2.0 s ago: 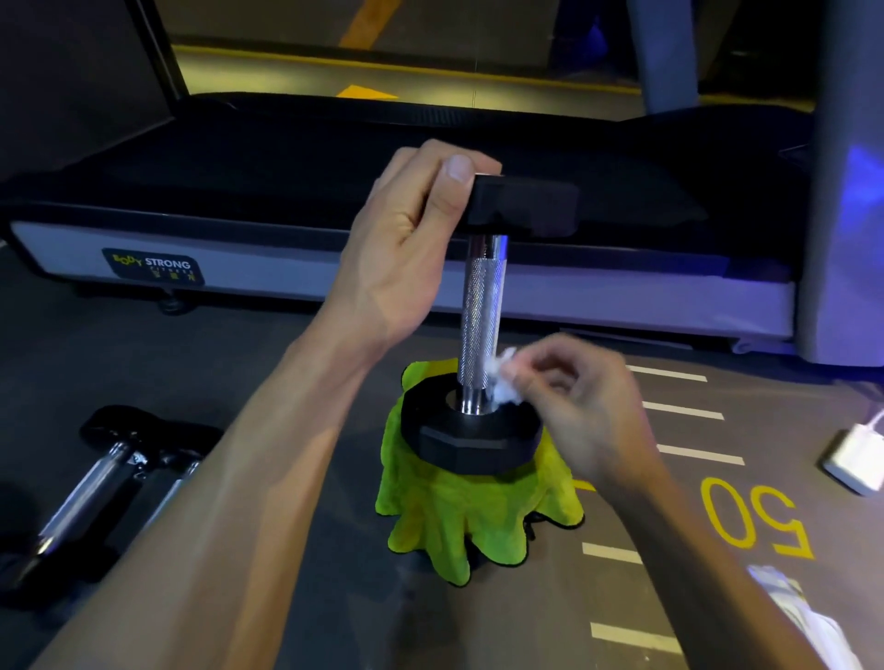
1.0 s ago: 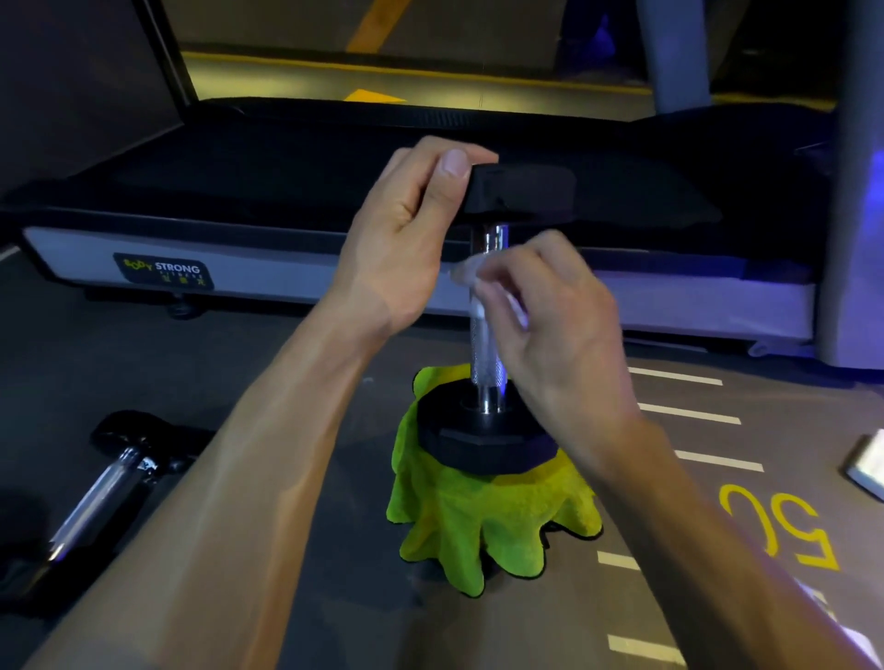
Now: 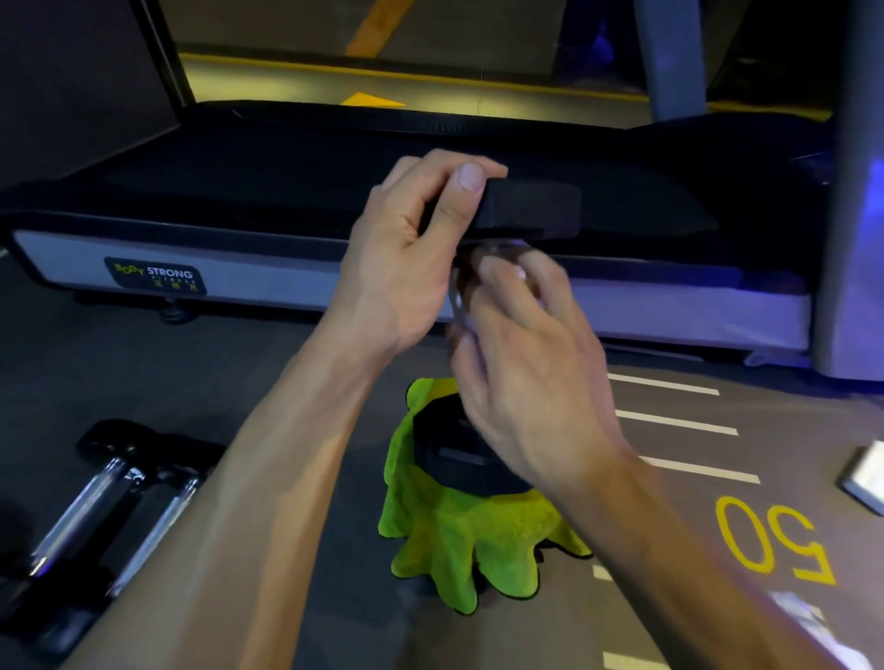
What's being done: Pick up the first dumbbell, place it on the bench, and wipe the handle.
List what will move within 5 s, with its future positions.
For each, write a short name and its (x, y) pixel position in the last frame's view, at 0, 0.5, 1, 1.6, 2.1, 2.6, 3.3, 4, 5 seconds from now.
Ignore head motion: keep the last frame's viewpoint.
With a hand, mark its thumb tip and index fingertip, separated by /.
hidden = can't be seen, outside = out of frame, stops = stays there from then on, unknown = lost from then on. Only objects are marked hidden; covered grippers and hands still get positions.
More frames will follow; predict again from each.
white wet wipe: (470, 276) (477, 292) (549, 296) (479, 333) (478, 283) (481, 328) (442, 443) (472, 424) (451, 396)
left hand: (467, 166)/(503, 166) (472, 168)/(506, 166) (462, 168)/(500, 166) (457, 166)/(493, 169) (460, 167)/(496, 168) (479, 170)/(498, 175) (491, 181)/(500, 182) (466, 177)/(474, 189) (464, 179)/(476, 188)
right hand: (469, 328)/(472, 309) (487, 352)/(480, 306) (568, 278)/(566, 260) (509, 363)/(478, 326) (516, 313)/(480, 265) (528, 348)/(477, 306) (472, 456)/(412, 442) (482, 434)/(450, 433) (466, 411)/(446, 408)

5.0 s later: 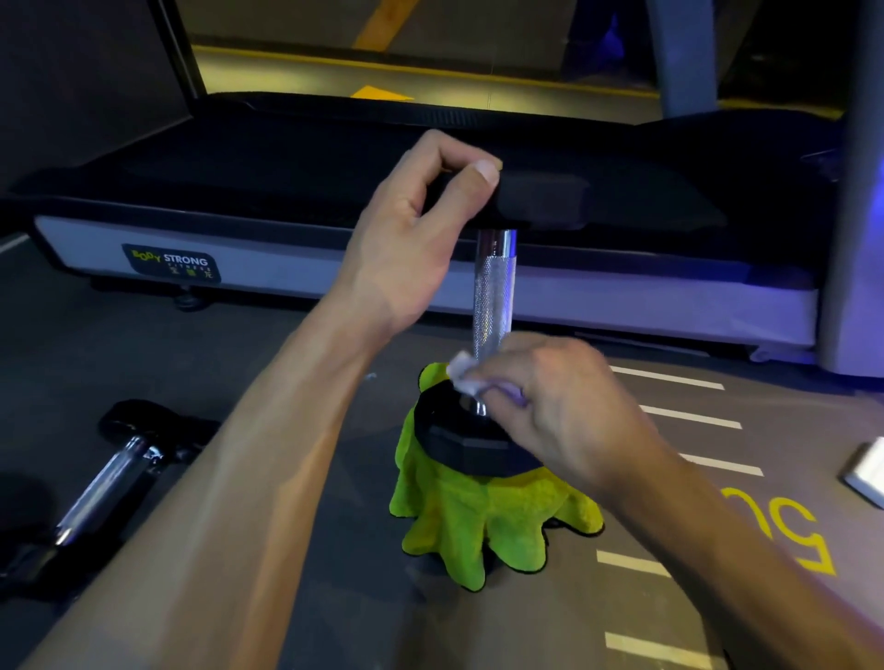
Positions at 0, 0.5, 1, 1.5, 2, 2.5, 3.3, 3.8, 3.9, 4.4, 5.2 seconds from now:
black dumbbell with faceted heads: (493, 318) (487, 317) (492, 322) (486, 319) (466, 312) (471, 325) stops
white wet wipe: (468, 373) (480, 260) (488, 283) (479, 280) (463, 402) (455, 412) (511, 398) (428, 425) (452, 427) (519, 359) (504, 347)
left hand: (490, 162)/(500, 171) (475, 167)/(489, 174) (508, 163)/(515, 174) (484, 166)/(482, 175) (478, 179)/(442, 181) (496, 190)/(454, 186) (477, 181)/(449, 185) (479, 181)/(451, 183) (481, 183)/(452, 187) (477, 182)/(449, 183) (477, 180)/(450, 179)
right hand: (483, 387)/(464, 385) (509, 297)/(478, 265) (515, 337)/(499, 282) (483, 341)/(483, 276) (481, 435)/(468, 398) (472, 423)/(458, 429) (512, 394)/(504, 418) (456, 462)/(426, 449) (500, 442)/(457, 441) (523, 366)/(508, 362) (529, 326)/(546, 328)

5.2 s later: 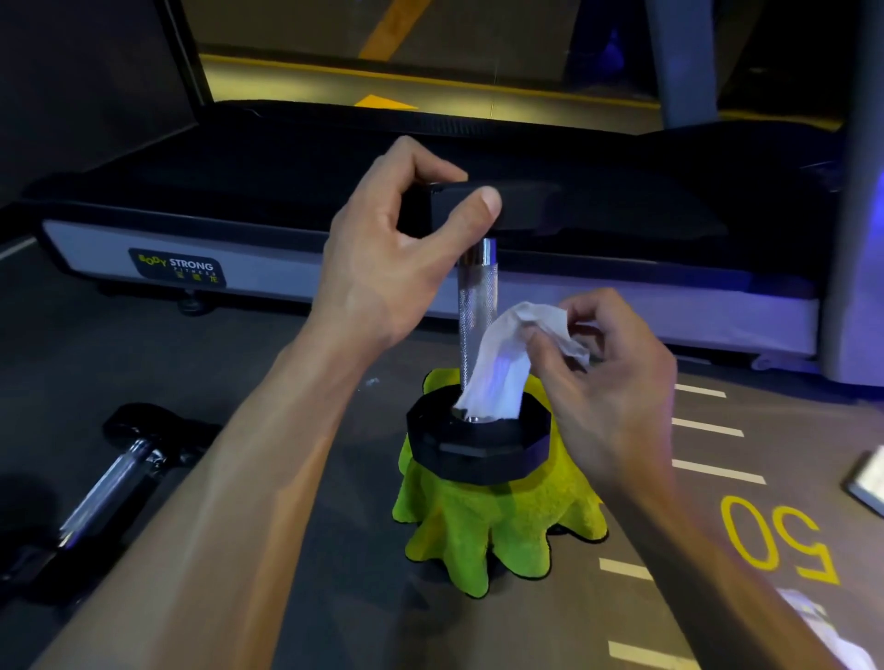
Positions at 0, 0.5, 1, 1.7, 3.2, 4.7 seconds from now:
white wet wipe: (511, 352) (498, 375) (543, 348) (520, 355) (477, 268) (509, 414)
right hand: (536, 331)/(552, 334) (515, 371)/(503, 377) (528, 353)/(553, 352) (512, 337)/(512, 333) (500, 286)/(476, 266) (503, 394)/(498, 421)

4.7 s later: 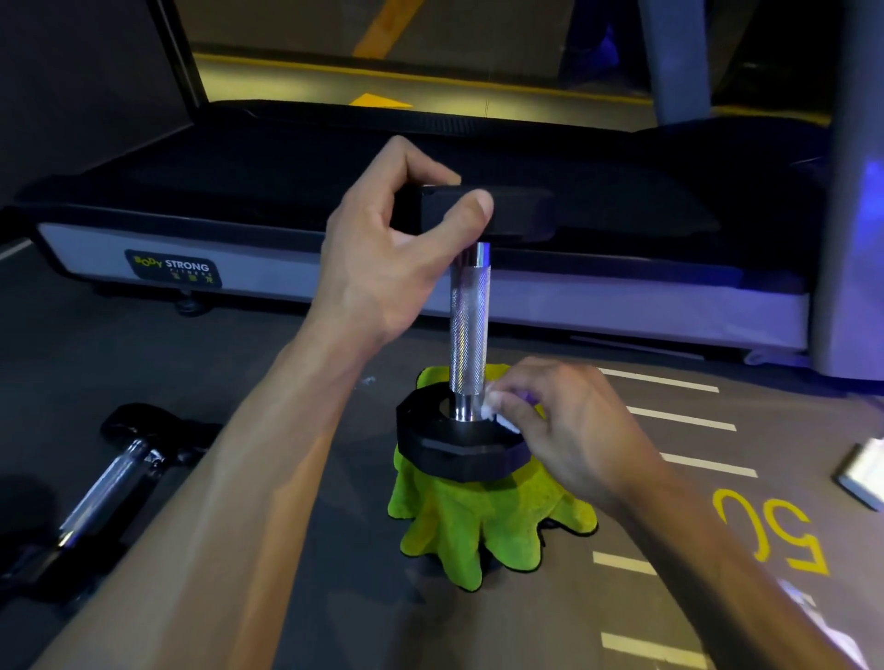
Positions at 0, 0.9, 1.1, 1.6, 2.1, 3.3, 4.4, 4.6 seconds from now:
white wet wipe: (497, 410) (477, 278) (485, 271) (491, 273) (488, 284) (468, 285) (464, 295) (473, 280)
right hand: (492, 391)/(487, 417) (471, 303)/(464, 293) (505, 266)/(480, 260) (481, 271)/(473, 275) (495, 275)/(493, 258) (453, 246)/(446, 246) (425, 280)/(442, 306) (440, 273)/(444, 279)

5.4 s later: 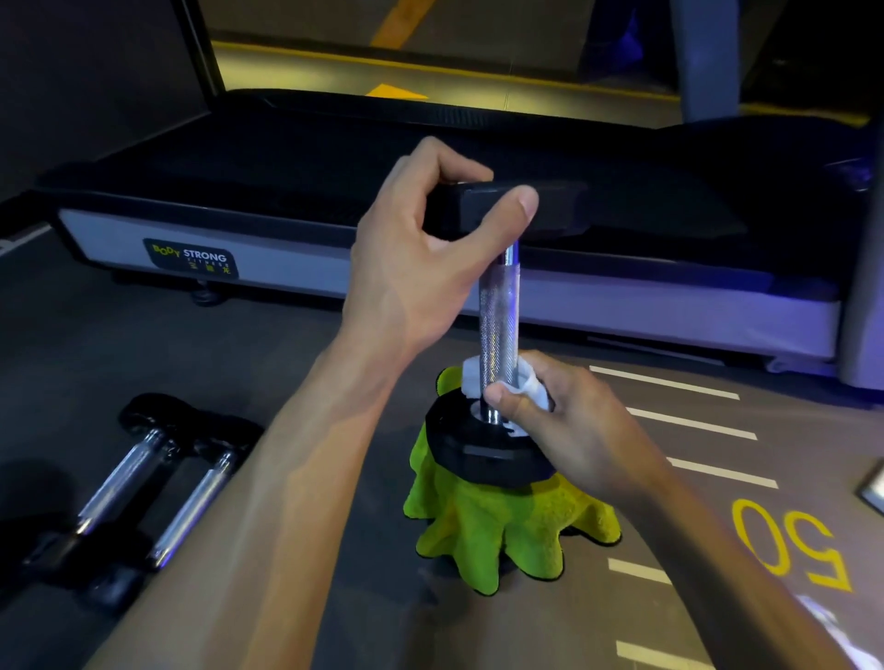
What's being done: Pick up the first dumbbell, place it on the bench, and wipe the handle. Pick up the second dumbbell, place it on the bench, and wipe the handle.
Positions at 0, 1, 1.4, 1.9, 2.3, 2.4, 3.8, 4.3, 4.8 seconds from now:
black dumbbell with faceted heads: (499, 329) (502, 327) (518, 370) (280, 562) (292, 522) (301, 514) (396, 497) stops
black dumbbell with glossy round heads: (193, 510) (193, 510) (193, 510) (193, 510) (193, 510) (193, 510) (209, 453) (566, 317) (535, 346)
white wet wipe: (514, 384) (490, 423) (572, 431) (404, 620) (356, 625) (362, 599) (402, 439) (665, 412) (601, 472)
left hand: (523, 187)/(482, 191) (528, 273)/(462, 171) (539, 339)/(535, 362) (320, 492)/(319, 526) (322, 483)/(318, 510) (327, 477)/(324, 505) (230, 383)/(236, 405) (523, 234)/(537, 260) (512, 275)/(516, 282)
right hand: (488, 383)/(481, 380) (497, 405)/(457, 429) (590, 410)/(527, 407) (390, 638)/(384, 606) (354, 617)/(350, 612) (361, 594)/(363, 585) (429, 433)/(398, 433) (696, 433)/(636, 408) (631, 453)/(590, 465)

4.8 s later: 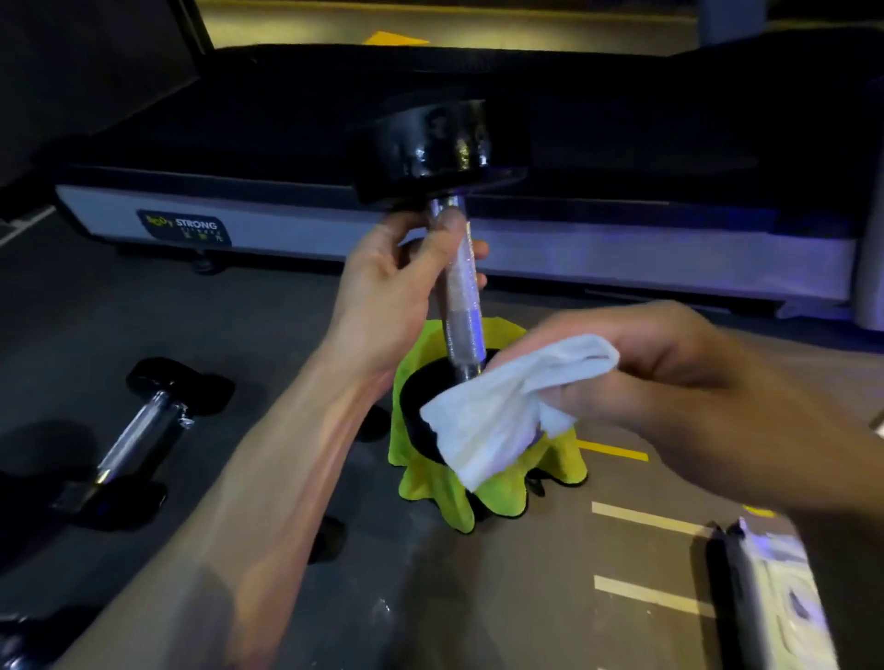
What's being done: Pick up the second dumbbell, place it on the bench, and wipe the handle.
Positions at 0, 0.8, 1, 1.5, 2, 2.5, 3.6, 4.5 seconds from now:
black dumbbell with glossy round heads: (459, 287) (466, 298) (463, 298) (453, 288) (440, 280) (443, 288) (445, 286) (431, 288)
white wet wipe: (506, 405) (456, 394) (458, 391) (453, 373) (450, 364) (449, 256) (467, 231) (463, 333)
left hand: (449, 218)/(457, 226) (493, 234)/(473, 230) (493, 222)/(370, 142) (487, 218)/(425, 100) (465, 212)/(408, 94) (478, 156)/(436, 93) (424, 118)/(429, 97) (478, 143)/(415, 107)
right hand: (540, 387)/(491, 397) (482, 406)/(434, 398) (486, 389)/(434, 392) (479, 367)/(442, 368) (474, 364)/(443, 371) (463, 277)/(458, 273) (464, 297)/(469, 240) (475, 394)/(454, 328)

